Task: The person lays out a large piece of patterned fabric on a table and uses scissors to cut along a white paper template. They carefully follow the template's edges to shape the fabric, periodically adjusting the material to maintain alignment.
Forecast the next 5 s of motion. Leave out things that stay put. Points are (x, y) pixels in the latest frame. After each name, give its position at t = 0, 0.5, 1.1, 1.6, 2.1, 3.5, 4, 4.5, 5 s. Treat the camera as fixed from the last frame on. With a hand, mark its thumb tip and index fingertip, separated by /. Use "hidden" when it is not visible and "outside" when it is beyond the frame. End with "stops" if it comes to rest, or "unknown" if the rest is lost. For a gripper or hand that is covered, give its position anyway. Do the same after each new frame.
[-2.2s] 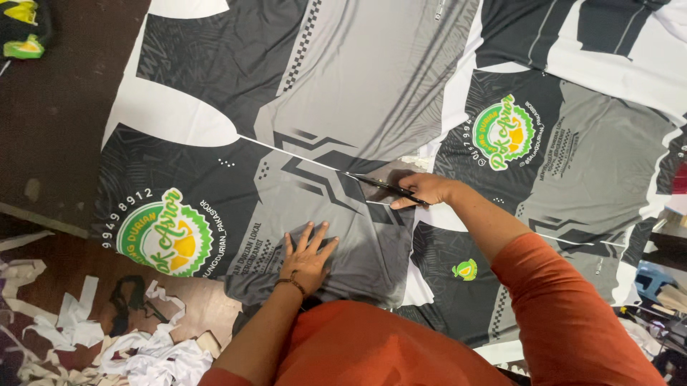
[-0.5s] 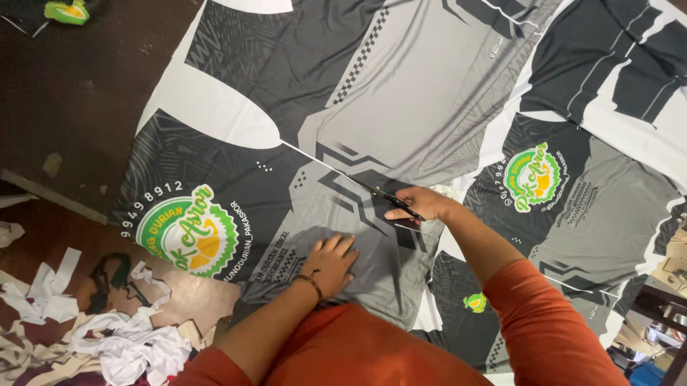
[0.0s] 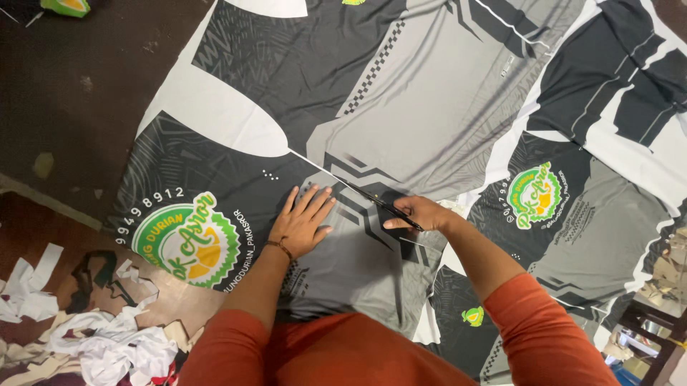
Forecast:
black scissors: (386, 207) (373, 199) (358, 193) (351, 186) (338, 173) (333, 136) (329, 158) (320, 170) (302, 174)
black and gray jersey panel with large green logo: (274, 236) (269, 237) (264, 234) (263, 233) (262, 231) (258, 224) (253, 225) (248, 225) (229, 215)
left hand: (333, 232)/(336, 205) (333, 231)/(336, 203) (332, 231)/(336, 202) (330, 232)/(333, 202) (330, 230)/(330, 203) (325, 223)/(328, 196) (323, 222)/(325, 195) (321, 221)/(324, 197) (263, 232)/(283, 217)
right hand: (387, 234)/(402, 229) (376, 227)/(394, 222) (355, 218)/(373, 215) (345, 212)/(363, 209) (345, 199)/(362, 194) (351, 163)/(365, 146) (338, 186)/(355, 173) (322, 197)/(338, 186) (301, 201)/(324, 191)

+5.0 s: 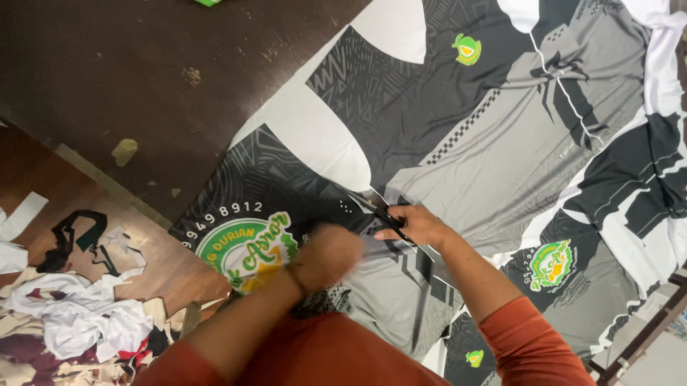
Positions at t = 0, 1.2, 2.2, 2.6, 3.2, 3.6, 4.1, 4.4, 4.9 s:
black scissors: (382, 214) (357, 211) (338, 200) (329, 193) (317, 186) (309, 181) (298, 157) (380, 233) (468, 162)
black and gray jersey panel with large green logo: (317, 247) (316, 251) (317, 253) (315, 252) (314, 251) (311, 250) (312, 252) (322, 255) (324, 267)
large printed fabric sheet with white margins: (481, 139) (481, 139) (481, 139) (481, 139) (481, 139) (481, 139) (481, 139) (481, 139) (504, 122)
left hand: (352, 273)/(370, 260) (309, 208)/(288, 169) (307, 209)/(289, 170) (307, 209)/(290, 170) (305, 209)/(289, 171) (304, 208)/(289, 171) (305, 210)/(291, 175) (241, 195)/(214, 171) (242, 197)/(233, 189)
right hand: (379, 242)/(399, 236) (355, 239)/(377, 237) (326, 228)/(353, 230) (320, 222)/(347, 223) (302, 211)/(329, 214) (293, 203)/(318, 207) (297, 192)/(313, 192) (368, 247)/(382, 243) (462, 188)/(470, 178)

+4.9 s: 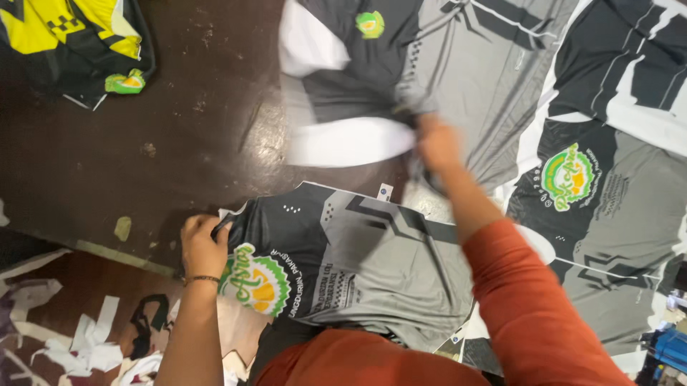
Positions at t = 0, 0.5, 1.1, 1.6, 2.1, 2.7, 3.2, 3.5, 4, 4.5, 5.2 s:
black scissors: (414, 120) (398, 250) (425, 199) (392, 286) (454, 272) (327, 350) (305, 326) (308, 324) (319, 316) (320, 312) (325, 300)
black and gray jersey panel with large green logo: (333, 268) (321, 260) (329, 127) (332, 135) (360, 184) (359, 203) (359, 198) (359, 198) (361, 195) (359, 190) (360, 197)
large printed fabric sheet with white margins: (440, 70) (452, 125) stops
left hand: (231, 233)/(221, 229) (211, 196)/(212, 190) (236, 157)/(232, 130) (274, 249)/(274, 226) (338, 305)/(335, 282) (270, 300)/(278, 275) (263, 300)/(280, 278) (263, 301)/(280, 279) (276, 304)/(288, 282) (281, 304)/(291, 279) (285, 304)/(292, 280)
right hand: (421, 146)/(423, 134) (415, 281)/(412, 246) (405, 204)/(423, 206) (388, 304)/(398, 290) (462, 298)/(466, 282) (315, 378)/(320, 377) (284, 348)/(296, 354) (289, 346)/(301, 354) (301, 340)/(315, 345) (306, 339)/(322, 341) (318, 329)/(335, 329)

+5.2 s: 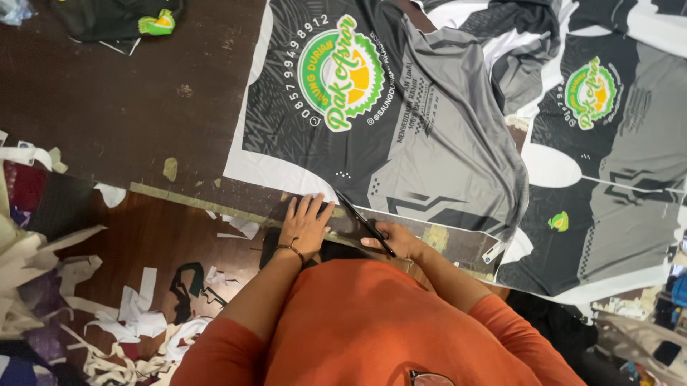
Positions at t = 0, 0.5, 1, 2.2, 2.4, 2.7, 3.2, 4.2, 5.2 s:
black scissors: (367, 224) (363, 212) (358, 203) (330, 181) (328, 181) (319, 176) (304, 171) (252, 187) (223, 195)
black and gray jersey panel with large green logo: (392, 120) (393, 121) (390, 119) (386, 120) (379, 122) (381, 122) (379, 118) (376, 101) (359, 100)
left hand: (329, 232)/(333, 209) (331, 234)/(332, 210) (330, 235)/(332, 212) (332, 236)/(330, 211) (306, 212)/(295, 190) (300, 214)/(291, 194) (299, 215)/(290, 194) (223, 182)/(228, 167) (204, 193)/(219, 174)
right hand: (364, 250)/(379, 250) (359, 236)/(375, 234) (354, 225)/(371, 222) (329, 203)/(348, 196) (327, 204)/(347, 197) (322, 199)/(342, 192) (307, 195)/(327, 184) (230, 207)/(249, 214) (196, 203)/(210, 223)

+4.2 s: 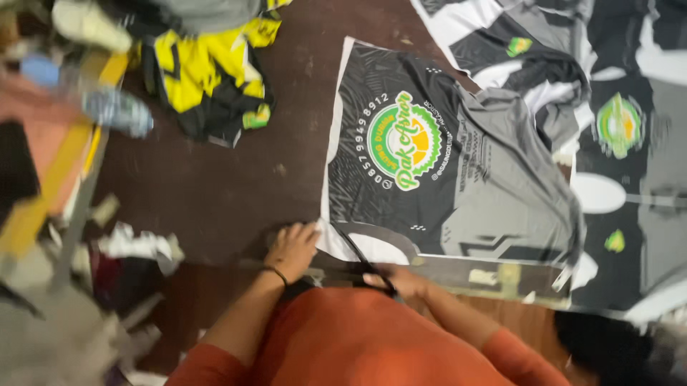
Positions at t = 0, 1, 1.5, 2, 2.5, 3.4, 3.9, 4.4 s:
black scissors: (363, 261) (325, 268) (325, 259) (326, 247) (327, 234) (380, 233) (423, 267) (309, 285)
black and gray jersey panel with large green logo: (451, 166) (437, 168) (438, 167) (440, 164) (440, 161) (451, 164) (448, 181) (455, 177)
left hand: (318, 255)/(320, 240) (304, 267)/(313, 247) (299, 266)/(311, 248) (297, 270)/(309, 250) (293, 271)/(299, 256) (294, 240)/(296, 228) (283, 278)/(282, 273) (303, 239)/(325, 233)
right hand: (351, 284)/(360, 286) (306, 281)/(315, 296) (308, 270)/(319, 286) (308, 259)/(318, 273) (311, 242)/(322, 258) (372, 263)/(381, 251) (404, 279)/(422, 287) (285, 296)/(281, 312)

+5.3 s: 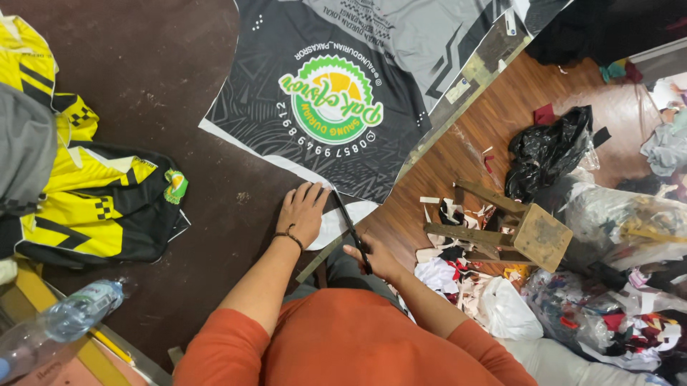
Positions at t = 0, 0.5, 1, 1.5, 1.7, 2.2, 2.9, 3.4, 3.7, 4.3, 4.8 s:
black scissors: (354, 236) (361, 228) (366, 214) (366, 206) (360, 199) (349, 193) (337, 185) (332, 175) (325, 166) (321, 146) (323, 161)
black and gray jersey panel with large green logo: (360, 54) (362, 54) (361, 51) (359, 52) (362, 54) (360, 52) (354, 54) (358, 52) (350, 50) stops
left hand: (318, 217)/(328, 196) (318, 219)/(328, 198) (319, 218)/(328, 197) (322, 220)/(327, 199) (323, 220)/(327, 201) (327, 218)/(327, 201) (313, 196)/(299, 177) (314, 201)/(300, 183) (317, 201)/(301, 183) (318, 198)/(302, 185) (309, 206)/(294, 193)
right hand: (344, 254)/(359, 261) (352, 246)/(370, 250) (363, 235)/(378, 235) (362, 227)/(379, 223) (356, 220)/(372, 216) (348, 212)/(363, 209) (337, 204)/(353, 202) (334, 196)/(349, 191) (334, 187)/(348, 179) (331, 169)/(342, 154) (325, 182)/(343, 174)

